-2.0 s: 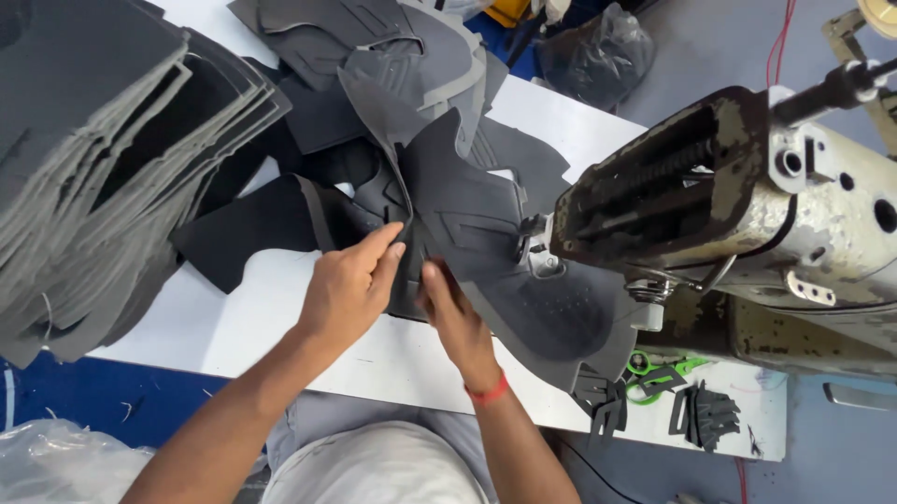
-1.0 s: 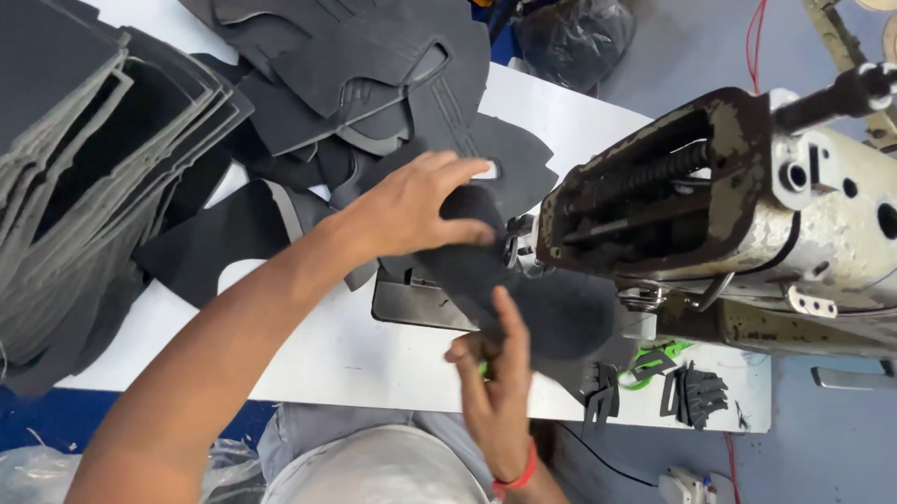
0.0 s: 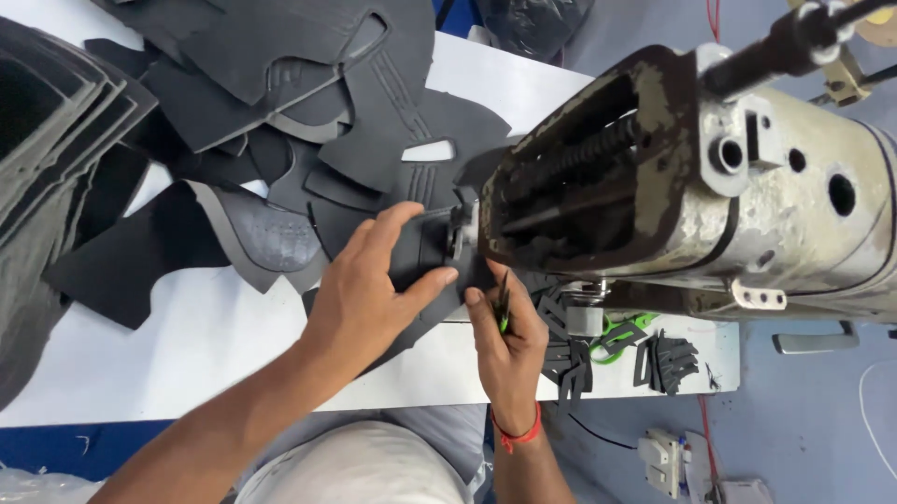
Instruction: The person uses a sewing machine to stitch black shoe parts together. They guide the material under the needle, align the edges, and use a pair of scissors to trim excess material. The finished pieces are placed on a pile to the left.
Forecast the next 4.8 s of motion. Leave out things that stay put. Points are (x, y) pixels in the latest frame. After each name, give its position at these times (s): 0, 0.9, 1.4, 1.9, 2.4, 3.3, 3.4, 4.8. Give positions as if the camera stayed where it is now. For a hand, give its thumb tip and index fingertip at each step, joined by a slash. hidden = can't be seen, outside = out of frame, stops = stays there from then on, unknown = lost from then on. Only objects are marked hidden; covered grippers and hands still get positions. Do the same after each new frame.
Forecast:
black shoe upper: (435, 266) (399, 298) (425, 292) (424, 296) (428, 281) (436, 204) (430, 199) (440, 272)
green-handled thread snips: (503, 308) (564, 358) (520, 314) (522, 314) (534, 296) hidden hidden (483, 340)
left hand: (449, 276)/(415, 208) (449, 416)/(442, 427) (429, 308)/(423, 237) (427, 300)/(425, 232) (439, 262)/(434, 198) (468, 196)/(483, 167) (460, 239)/(458, 225) (429, 275)/(427, 228)
right hand: (470, 295)/(486, 259) (536, 323)/(548, 298) (478, 310)/(501, 264) (483, 304)/(502, 263) (502, 276)/(500, 270) (554, 272)/(560, 262) (555, 280)/(560, 269) (448, 335)/(463, 308)

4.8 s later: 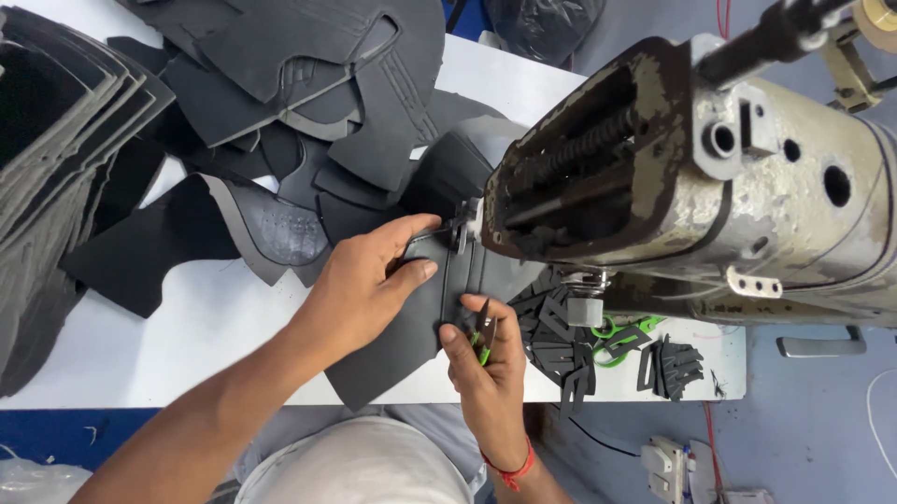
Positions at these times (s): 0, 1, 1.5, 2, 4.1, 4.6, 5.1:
black shoe upper: (442, 266) (448, 201) (459, 139) (412, 177) stops
black shoe upper: hidden hidden hidden hidden hidden (344, 420) (467, 380)
small black slotted trim piece: hidden hidden hidden hidden (540, 318) (671, 392) (505, 393)
green-handled thread snips: (484, 336) (531, 278) hidden hidden (577, 337) (682, 423) (567, 429)
left hand: (431, 269)/(430, 223) (433, 235)/(439, 152) (431, 202)/(399, 138) (244, 281)/(222, 233) unknown
right hand: (449, 330)/(464, 304) (505, 257)/(504, 259) (528, 264)/(527, 259) (604, 230)/(596, 218) (548, 321)/(548, 322) (655, 391)/(653, 399) (529, 414)/(546, 398)

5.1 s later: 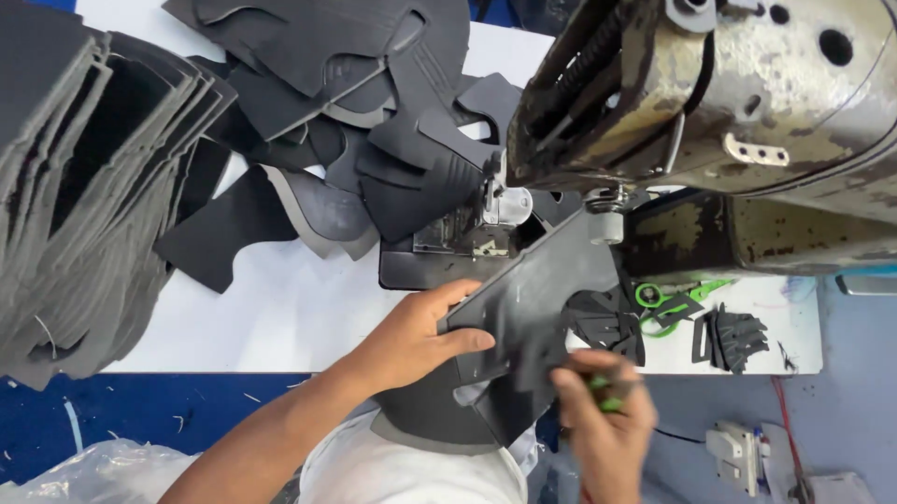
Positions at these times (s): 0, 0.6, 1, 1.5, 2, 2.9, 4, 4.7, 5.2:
black shoe upper: (498, 336) (495, 331) (495, 320) (497, 319) (495, 316) (450, 265) (448, 230) (457, 201) (474, 168)
small black slotted trim piece: (540, 357) (496, 331) (486, 323) (486, 328) (482, 329) (462, 249) (468, 204) (463, 160) (455, 151)
green-handled thread snips: (605, 389) (555, 366) (563, 358) (543, 363) (535, 356) (523, 296) (530, 253) (560, 244) (566, 391)
left hand: (490, 347)/(486, 293) (488, 339)/(488, 306) (478, 330)/(479, 306) (480, 334)/(475, 294) (490, 305)/(468, 287) (474, 221)/(457, 224) (483, 208)/(460, 152) (463, 198)/(464, 155) (469, 185)/(440, 163)
right hand: (565, 377)/(582, 360) (519, 356)/(527, 345) (535, 349)/(529, 340) (511, 360)/(511, 341) (499, 353)/(501, 323) (480, 290)/(487, 258) (488, 246)/(514, 236) (535, 225)/(545, 222) (529, 375)/(540, 368)

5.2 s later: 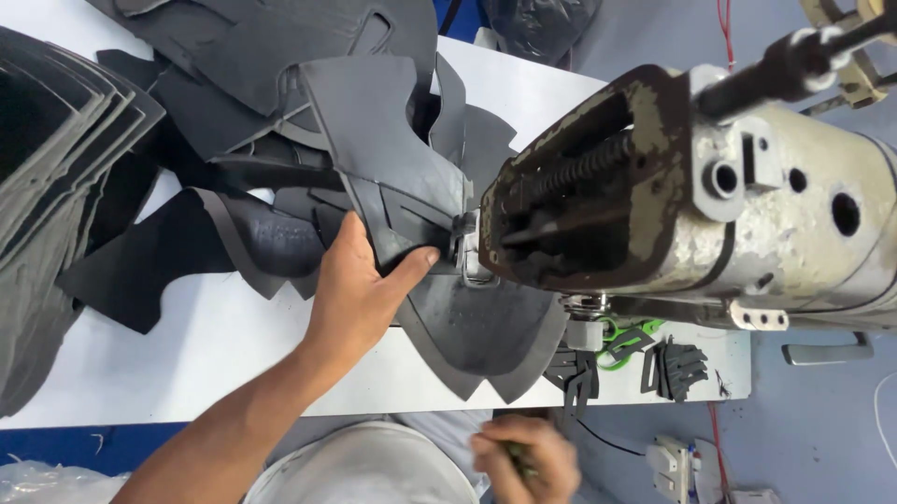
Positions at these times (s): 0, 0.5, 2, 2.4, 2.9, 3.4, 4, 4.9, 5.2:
black shoe upper: (287, 171) (287, 171) (265, 215) (247, 52) (336, 71) stops
black shoe upper: (437, 245) (430, 240) (369, 311) (369, 311) (439, 296) (415, 318) (424, 292) (387, 244) (396, 303)
small black slotted trim piece: (416, 224) (413, 223) (360, 282) (360, 282) (413, 244) (427, 301) (432, 271) (436, 291) (437, 297)
green-handled thread snips: (521, 459) (439, 426) hidden hidden (419, 404) (512, 325) (515, 323) (592, 352) (529, 366)
left hand: (431, 253)/(399, 222) (415, 250)/(378, 234) (247, 264)/(228, 198) (230, 165)/(210, 107) (421, 255)/(420, 171) (435, 321)/(416, 255) (445, 303)/(419, 233) (418, 312)/(395, 341) (454, 488)/(462, 475)
right hand: (485, 439)/(496, 434) (403, 424)/(409, 414) (313, 265)/(308, 278) (323, 329)/(322, 330) (394, 393)/(408, 344) (479, 306)/(487, 280) (479, 308)/(485, 302) (565, 313)/(568, 308) (502, 346)/(514, 308)

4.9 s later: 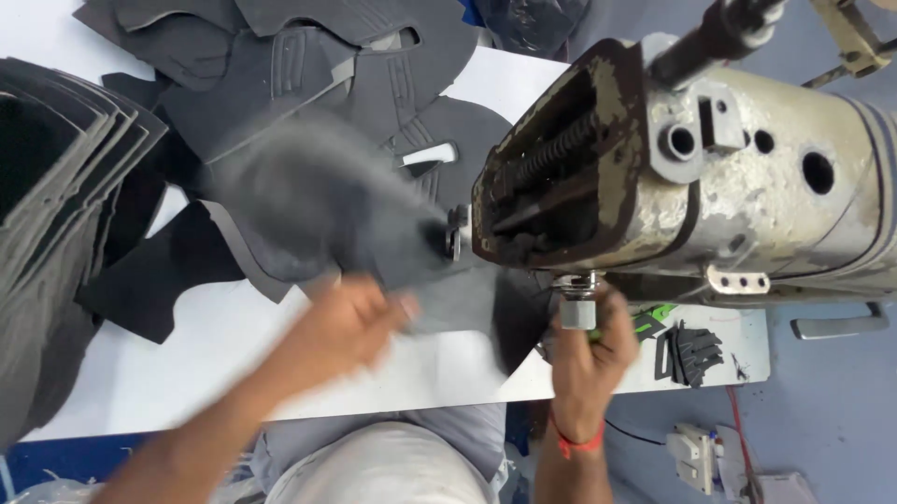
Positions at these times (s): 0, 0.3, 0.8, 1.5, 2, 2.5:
black shoe upper: (385, 238) (398, 295) (429, 297) (420, 286) (429, 257) (398, 246)
small black slotted trim piece: (436, 281) (437, 288) (456, 294) (453, 273) (463, 229) hidden
green-handled thread snips: (594, 333) (532, 350) (522, 315) (519, 300) (534, 282) hidden
left hand: (419, 302)/(398, 333) (460, 470)/(468, 458) (434, 316)/(421, 242) (423, 287)/(413, 221) (428, 239)/(428, 176) (452, 209)/(492, 171)
right hand: (565, 296)/(568, 292) (504, 332)/(514, 294) (488, 305)/(503, 269) (486, 286)/(491, 289) (504, 263)/(501, 254) (545, 252)/(566, 215)

